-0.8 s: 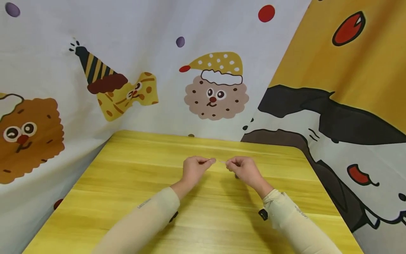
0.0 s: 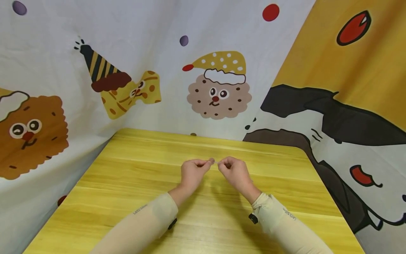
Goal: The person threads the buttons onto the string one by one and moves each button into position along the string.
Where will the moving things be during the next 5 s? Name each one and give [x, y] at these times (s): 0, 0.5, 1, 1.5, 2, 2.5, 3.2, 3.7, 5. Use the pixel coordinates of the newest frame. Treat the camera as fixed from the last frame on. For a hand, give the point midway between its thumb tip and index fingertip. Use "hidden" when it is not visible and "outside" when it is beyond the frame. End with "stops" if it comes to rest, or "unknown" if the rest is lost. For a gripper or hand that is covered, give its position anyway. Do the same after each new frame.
thin pale string: [218, 162] [217, 163] [216, 164] [215, 165] [215, 169] [215, 170] [215, 164] [215, 163] [214, 169]

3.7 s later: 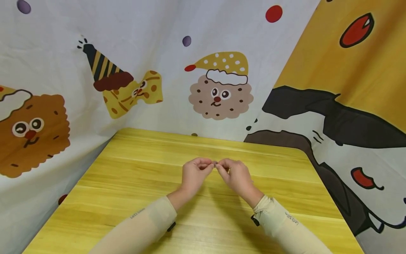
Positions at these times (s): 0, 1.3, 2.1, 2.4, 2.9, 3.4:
small dark button: [214, 164] hidden hidden hidden [217, 171] [234, 173]
left hand: [215, 164] [216, 165] [215, 168] [213, 166] [212, 163] [207, 156]
right hand: [218, 167] [216, 172] [214, 172] [212, 171] [216, 172] [234, 175]

